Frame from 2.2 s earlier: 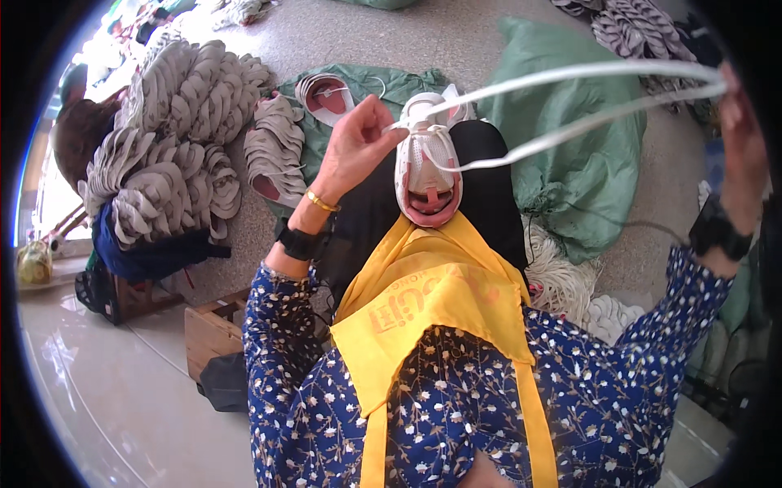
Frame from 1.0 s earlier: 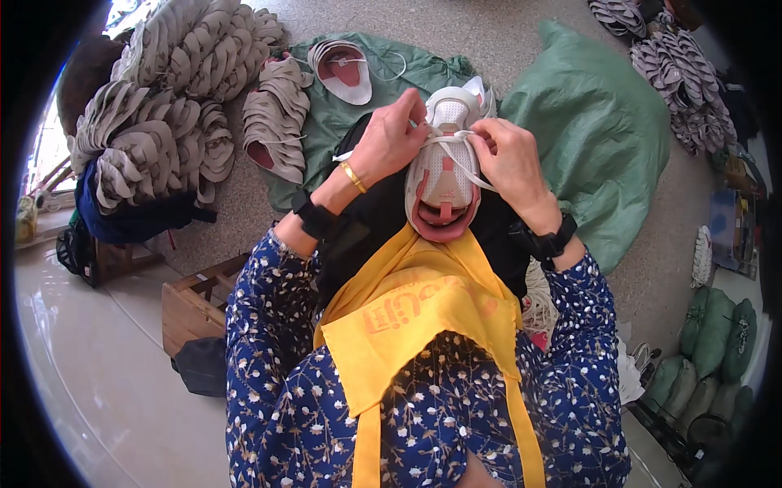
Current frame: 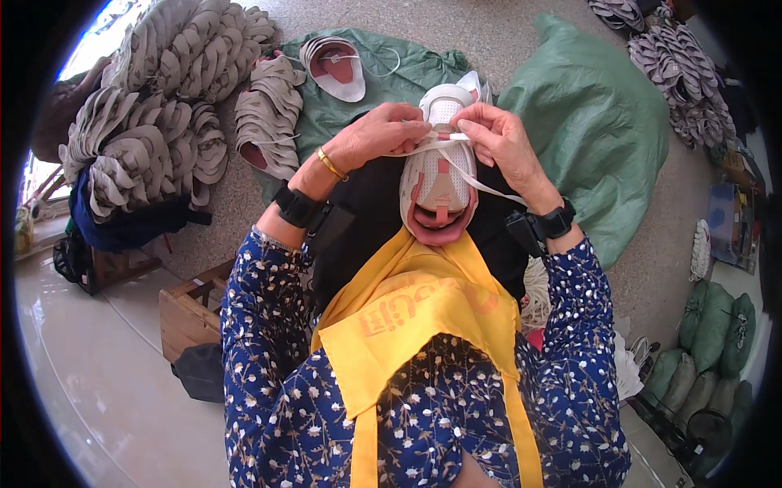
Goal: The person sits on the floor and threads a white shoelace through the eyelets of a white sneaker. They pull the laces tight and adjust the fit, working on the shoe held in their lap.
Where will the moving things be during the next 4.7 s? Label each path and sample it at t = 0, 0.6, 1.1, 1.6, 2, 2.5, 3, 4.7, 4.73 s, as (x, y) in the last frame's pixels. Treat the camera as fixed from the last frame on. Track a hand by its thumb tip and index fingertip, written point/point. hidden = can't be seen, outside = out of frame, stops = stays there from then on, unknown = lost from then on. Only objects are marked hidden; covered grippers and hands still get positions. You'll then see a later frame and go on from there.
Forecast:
left hand: (431, 125)/(418, 140) (429, 123)/(418, 137) (424, 127)/(414, 127) (420, 125)/(416, 122) (417, 128)/(416, 122) (422, 136)/(418, 132) (420, 140)/(411, 138) (385, 167)/(366, 171) (387, 169)/(368, 172)
right hand: (460, 123)/(453, 123) (464, 122)/(458, 120) (473, 155)/(482, 154) (487, 166)/(496, 168) (494, 175)/(503, 176) (531, 191)/(536, 195) (475, 135)/(478, 126) (460, 155)/(465, 143) (463, 160)/(468, 148)

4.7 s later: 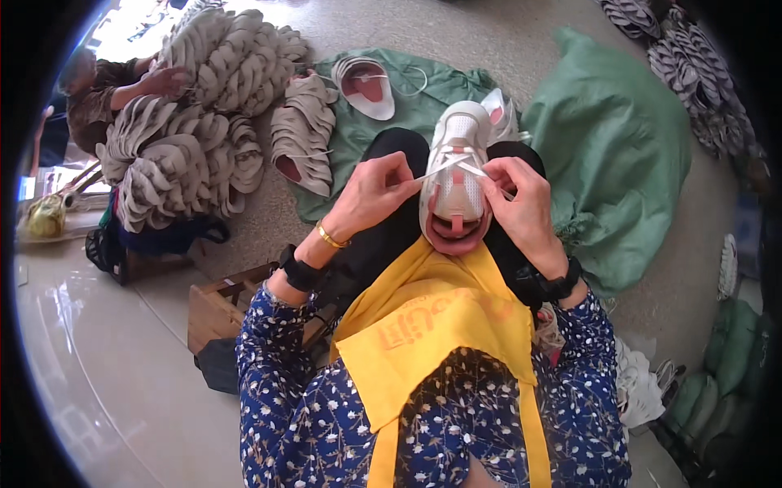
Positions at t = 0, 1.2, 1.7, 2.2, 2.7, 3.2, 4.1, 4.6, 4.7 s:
white shoelace: (456, 161) (444, 148) (456, 160) (462, 151) (456, 150) (455, 153) (461, 154) (464, 160) (466, 160)
left hand: (417, 184)/(401, 186) (426, 144)/(408, 140) (408, 175)/(397, 170) (382, 171)/(374, 169) (305, 162)/(299, 163) (227, 175)/(224, 177) (199, 190)/(198, 193) (201, 171)/(198, 170) (202, 163)/(199, 162)
right hand: (484, 178)/(489, 167) (464, 162)/(469, 159) (492, 172)/(495, 168) (550, 180)/(548, 177) (582, 196)/(583, 192) (598, 197)/(598, 194) (638, 203)/(636, 200) (634, 220)/(633, 224) (636, 222)/(636, 228)

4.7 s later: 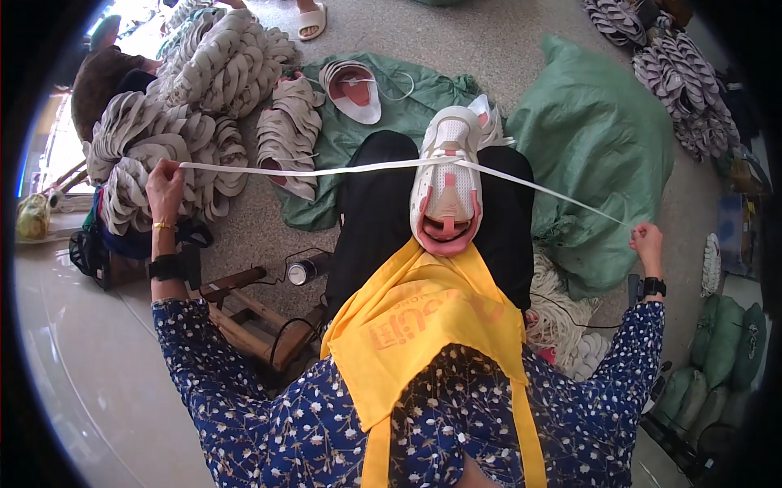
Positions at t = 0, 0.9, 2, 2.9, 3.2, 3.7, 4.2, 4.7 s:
white shoelace: (448, 160) (448, 158) (446, 153) (446, 153) (457, 155) (449, 148) (453, 149) (456, 146)
left hand: (177, 168)/(175, 166) (389, 214)/(377, 217) (412, 153)/(403, 155) (421, 160)/(414, 158) (427, 160)/(418, 158) (426, 156)/(417, 142) (442, 164)/(425, 147) (449, 172)/(431, 161)
right hand: (634, 225)/(634, 231) (496, 205)/(492, 202) (472, 160)/(472, 152) (470, 157)/(474, 152) (480, 161)/(482, 154) (478, 155)/(485, 150) (488, 159)/(484, 153) (481, 162)/(476, 158)

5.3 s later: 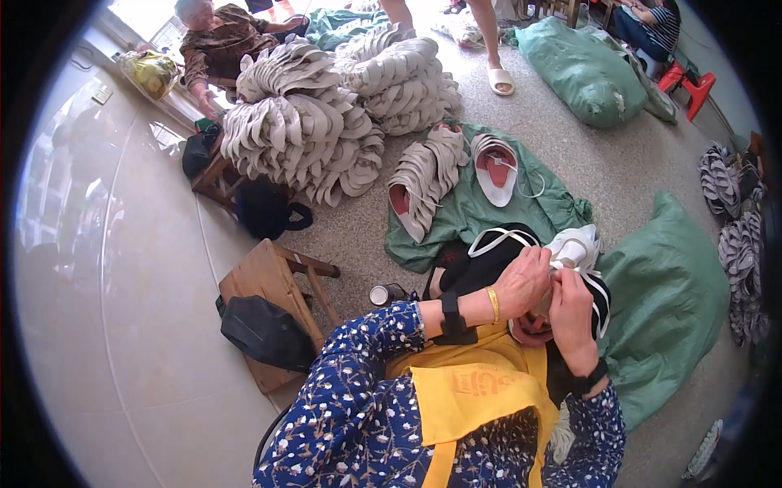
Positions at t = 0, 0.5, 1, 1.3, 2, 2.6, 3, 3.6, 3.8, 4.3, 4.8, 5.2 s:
white shoelace: (557, 266) (552, 264) (557, 263) (573, 275) (585, 278) (582, 279) (584, 280) (573, 285) (555, 274) (555, 277) (559, 278) (563, 284)
left hand: (541, 283)/(540, 272) (542, 278)/(545, 267) (545, 271)/(550, 258) (545, 270)/(547, 252) (544, 246)/(539, 242) (567, 262)/(562, 254) (572, 270)/(571, 262) (566, 257)/(557, 268) (509, 224)/(500, 241) (506, 241)/(504, 226) (542, 267)/(542, 261) (548, 275)/(544, 268)
right hand: (552, 281)/(554, 280) (551, 272)/(554, 270) (558, 274)/(561, 278) (612, 312)/(617, 325) (658, 262)/(648, 264) (667, 265)/(656, 261) (671, 255)/(658, 252) (675, 299)/(666, 308) (663, 353)/(659, 358) (608, 329)/(605, 324) (584, 325)/(581, 332) (601, 328)/(599, 326)

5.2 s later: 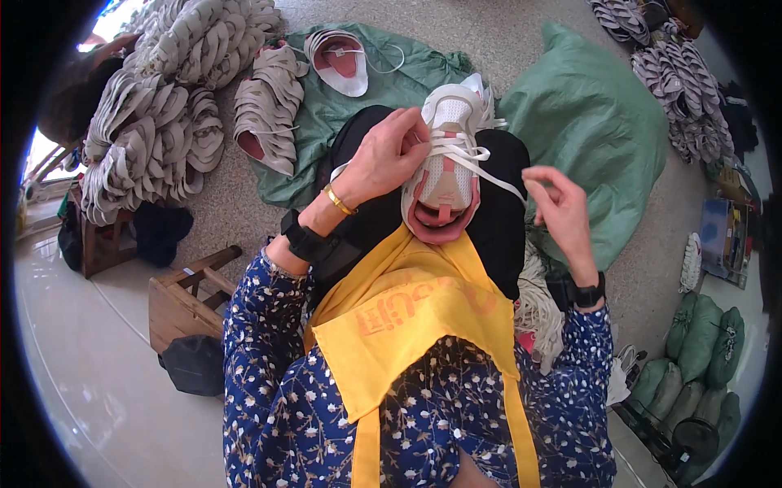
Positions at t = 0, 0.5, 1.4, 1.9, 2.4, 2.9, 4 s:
left hand: (428, 146)/(420, 140) (429, 153)/(418, 149) (371, 172)/(357, 165) (352, 150)/(343, 147) (262, 183)/(254, 181) (178, 197)/(174, 201) (365, 195)/(357, 197)
right hand: (527, 183)/(524, 181) (477, 138)/(475, 137) (478, 175)/(484, 161) (509, 165)/(512, 162) (595, 205)/(595, 200) (621, 226)/(619, 222) (495, 189)/(495, 185)

